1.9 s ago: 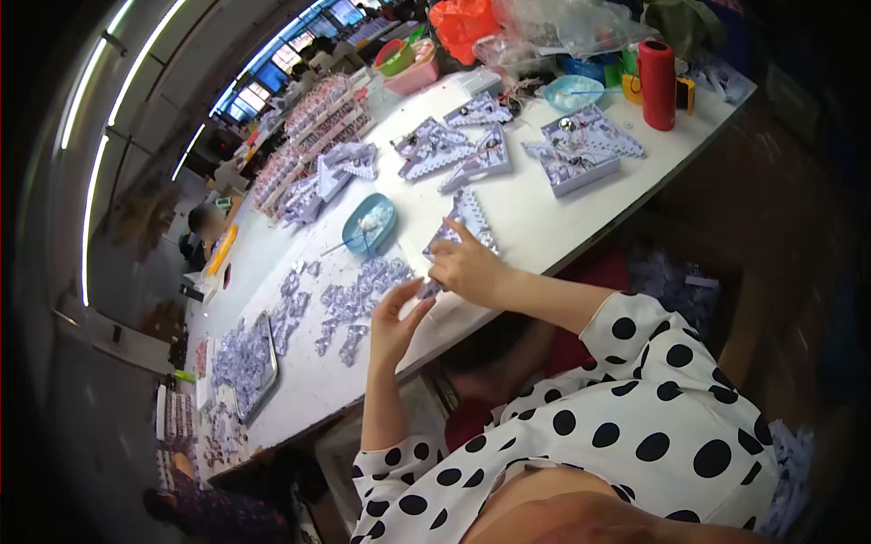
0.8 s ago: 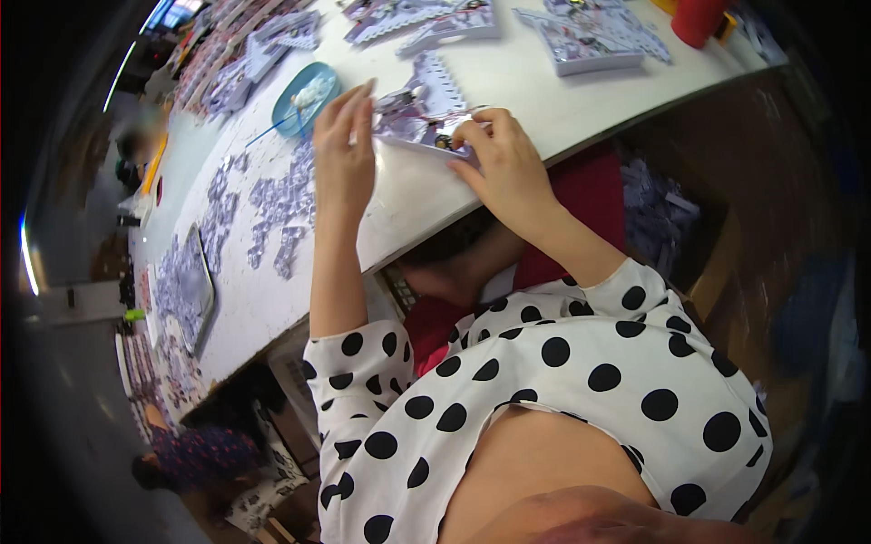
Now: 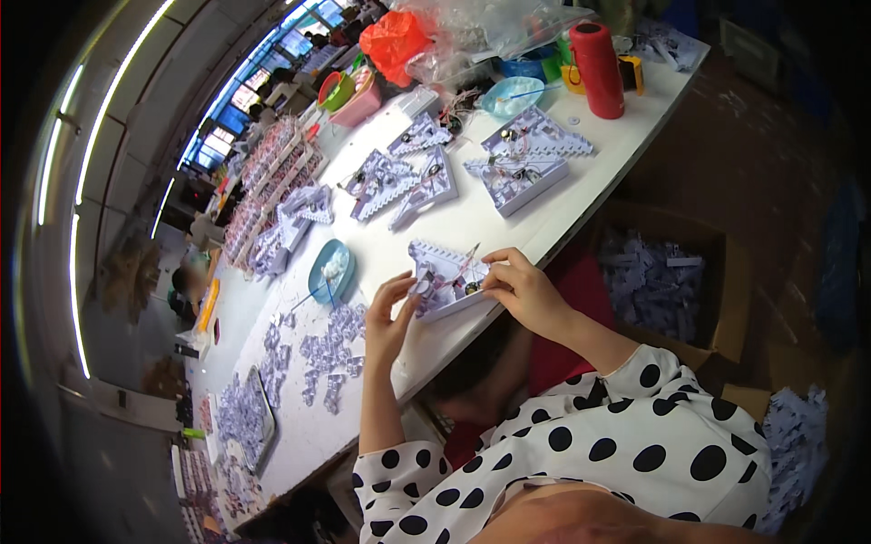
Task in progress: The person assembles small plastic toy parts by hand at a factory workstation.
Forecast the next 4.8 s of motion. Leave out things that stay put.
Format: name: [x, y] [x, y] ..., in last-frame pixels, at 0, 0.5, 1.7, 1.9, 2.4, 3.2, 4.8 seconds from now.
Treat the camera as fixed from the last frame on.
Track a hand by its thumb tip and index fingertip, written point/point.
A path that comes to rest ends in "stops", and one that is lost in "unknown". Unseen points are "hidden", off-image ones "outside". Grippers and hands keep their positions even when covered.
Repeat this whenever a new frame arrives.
lavender triangular toy shell with wiring: [446, 280] [554, 239] [636, 263] [634, 265] hidden hidden hidden
small lavender assembled gearbox: [435, 294] [546, 257] hidden hidden hidden hidden hidden
left hand: [417, 296]/[414, 281] [429, 283]/[414, 251] [486, 299]/[475, 268] [487, 301]/[477, 269] [484, 297]/[476, 266] [515, 290]/[497, 256] unknown
right hand: [487, 292]/[490, 287] [611, 275]/[617, 270] [648, 297]/[651, 288] [641, 305]/[643, 295] [583, 271]/[583, 261] [557, 260]/[555, 247] unknown

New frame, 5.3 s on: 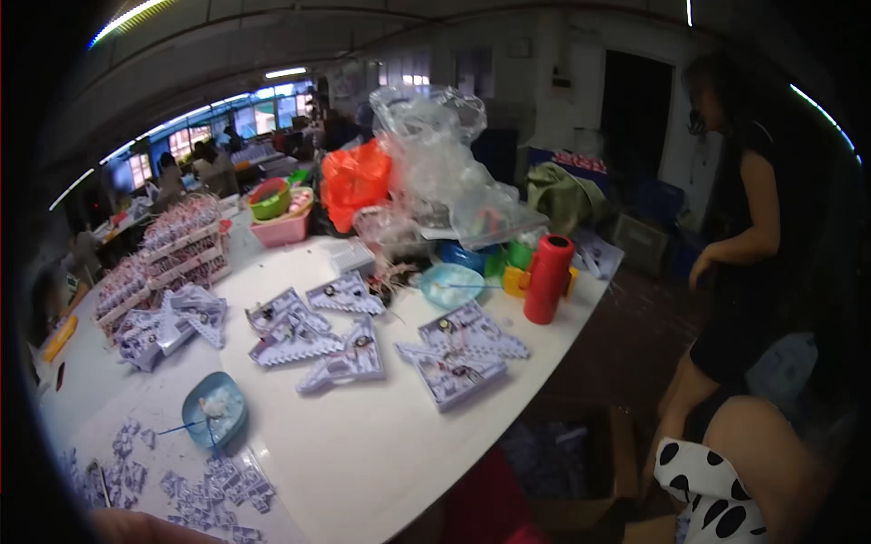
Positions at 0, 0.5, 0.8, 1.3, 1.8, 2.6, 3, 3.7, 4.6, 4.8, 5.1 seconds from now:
bunch of small lavender plastic covers: hidden hidden hidden hidden hidden [132, 449] [126, 455] [117, 465] [295, 429] [287, 430] [287, 430]

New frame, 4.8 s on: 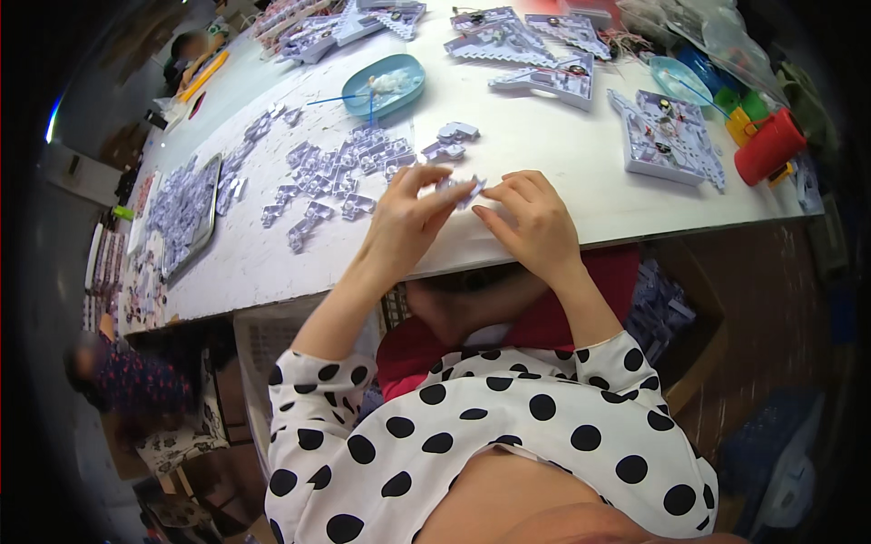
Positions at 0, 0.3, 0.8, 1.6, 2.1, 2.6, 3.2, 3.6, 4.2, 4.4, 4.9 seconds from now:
lavender triangular toy shell with wiring: [653, 143] [653, 143] [653, 143] [653, 143] [653, 143] [653, 143] [653, 143] [653, 143] [653, 143] [648, 143] [612, 163]
small lavender gearbox half: [463, 192] [464, 204] [456, 205] [455, 205] [445, 174] [447, 157] stops
small lavender gearbox housing: hidden hidden hidden [357, 206] [357, 206] [378, 206] [479, 209] stops
left hand: [445, 201]/[473, 179] [452, 225]/[470, 194] [436, 214]/[437, 193] [397, 216]/[401, 196] [367, 217]/[338, 187] [382, 216]/[355, 182] [451, 238]/[437, 188] [453, 200]/[456, 154] [432, 214]/[430, 172] [431, 217]/[429, 175] [485, 220]/[499, 187]
right hand: [482, 210]/[490, 195] [479, 210]/[495, 207] [481, 207]/[497, 206] [474, 221]/[468, 183] [454, 193]/[447, 166] [428, 247]/[414, 214] [496, 217]/[484, 193] [535, 228]/[538, 187] [663, 140]/[688, 118] [648, 145]/[672, 124] [639, 168]/[639, 154]

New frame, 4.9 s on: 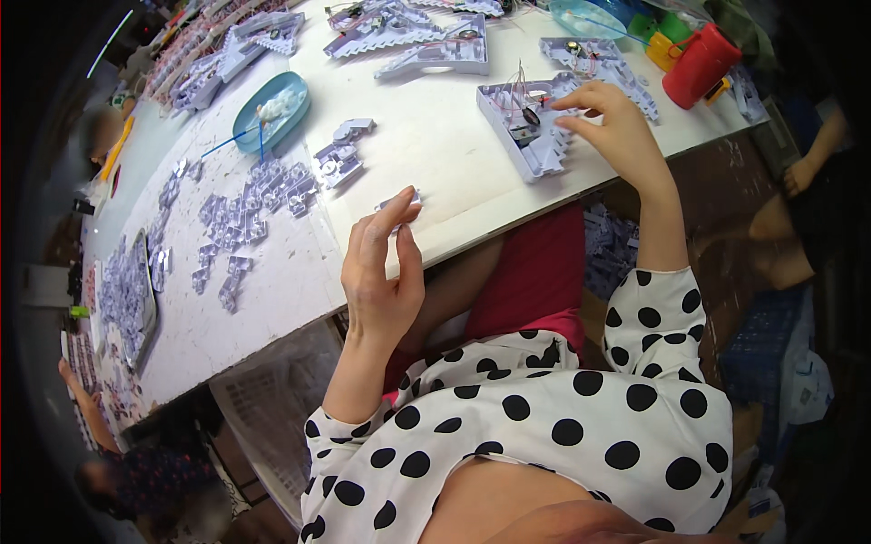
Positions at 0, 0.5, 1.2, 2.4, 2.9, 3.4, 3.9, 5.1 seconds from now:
lavender triangular toy shell with wiring: [528, 122] [530, 124] [504, 121] [494, 124] stops
small lavender gearbox half: [340, 166] [340, 166] [340, 166] [340, 166] [340, 166] [340, 166] [340, 166] [373, 178]
small wired metal motor: hidden [523, 136] [440, 124] [400, 177] [404, 192] stops
left hand: [400, 226]/[403, 188] [512, 137]/[503, 115] [442, 90]/[442, 94] [391, 172]/[375, 154] [392, 185]/[380, 155] [408, 228]/[379, 163] [406, 224]/[381, 165] [353, 176]/[363, 172]
right hand: [560, 120]/[557, 105] [534, 105]/[537, 100] [494, 121]/[489, 94] [411, 188]/[396, 161] [414, 195]/[394, 177] [423, 196]/[417, 182] [426, 193]/[421, 184] [383, 172]/[371, 153]

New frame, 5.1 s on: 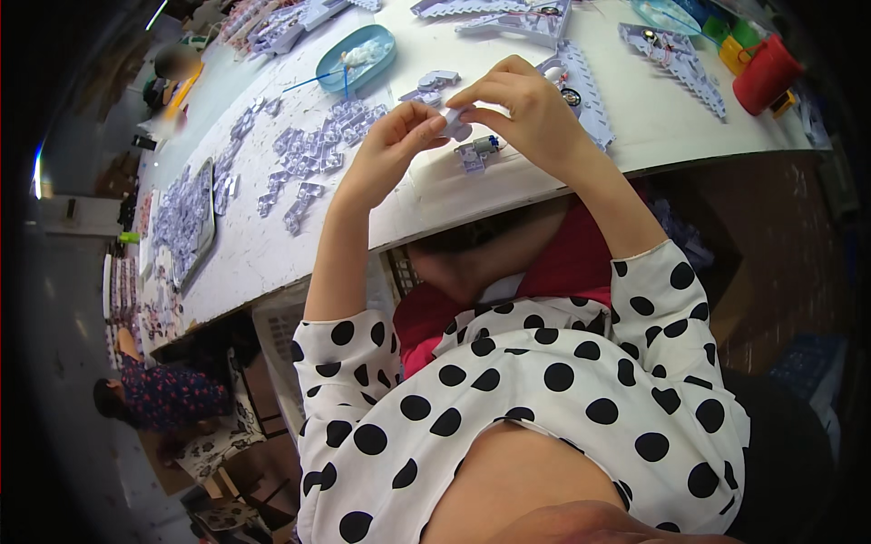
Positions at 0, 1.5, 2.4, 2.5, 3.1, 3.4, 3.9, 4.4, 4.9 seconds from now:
small lavender gearbox half: [455, 124] [462, 152] [475, 145] [475, 145] [474, 149] [475, 147] [457, 142] [549, 79] [561, 95]
small lavender gearbox housing: [474, 156] [466, 162] [476, 155] [475, 155] [481, 160] [479, 157] [458, 149] [551, 86] [565, 102]
left hand: [436, 120]/[445, 119] [448, 182]/[442, 141] [473, 175]/[459, 141] [473, 174]/[459, 142] [472, 179]/[476, 156] [474, 182]/[483, 158] [460, 153]/[455, 129] [536, 98]/[537, 71] [515, 138]/[555, 104]
right hand: [465, 119]/[456, 101] [492, 146]/[496, 142] [502, 137]/[496, 129] [503, 138]/[495, 129] [496, 144]/[490, 139] [501, 144]/[488, 139] [478, 131]/[479, 128] [582, 88]/[587, 41] [560, 160]/[596, 129]

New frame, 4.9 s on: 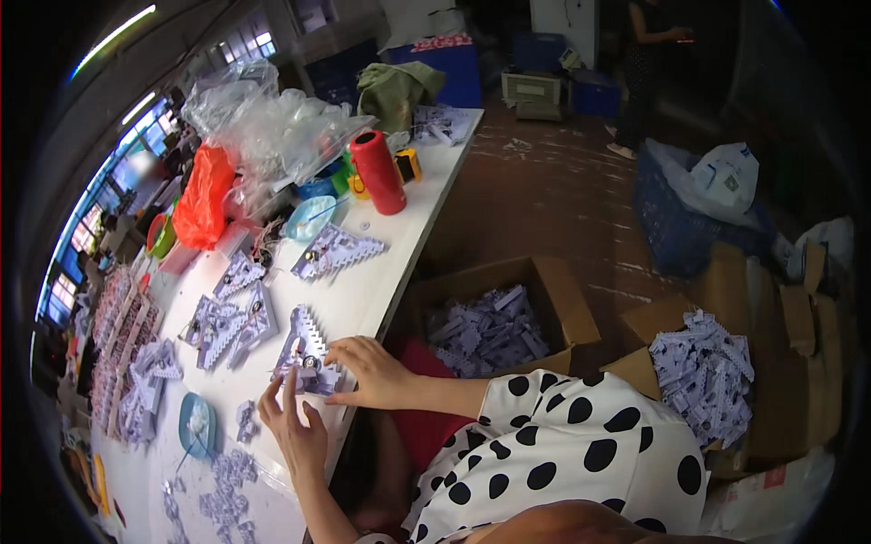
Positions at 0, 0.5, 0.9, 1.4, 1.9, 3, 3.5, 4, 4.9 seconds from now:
lavender triangular toy shell with wiring: [305, 356] [305, 351] [314, 362] [467, 288] [465, 347] [478, 336] [462, 358] hidden hidden
small lavender gearbox half: [291, 371] [303, 373] [314, 375] [475, 301] hidden hidden hidden hidden hidden
small lavender gearbox housing: [293, 375] [305, 377] [316, 379] [477, 304] hidden hidden hidden hidden hidden
left hand: [303, 412]/[297, 375] [308, 391]/[297, 368] [276, 416]/[259, 400] [273, 412]/[255, 397] [273, 416]/[256, 398] [295, 398]/[273, 376] [290, 403]/[270, 381] [287, 422]/[264, 399] [312, 397]/[294, 376]
right hand: [334, 398]/[330, 361] [332, 391]/[335, 372] [352, 391]/[353, 379] [488, 320]/[492, 313] [477, 375]/[471, 367] [488, 351]/[486, 348] [555, 410]/[552, 404] [458, 337]/[461, 326] [355, 278]/[346, 237]

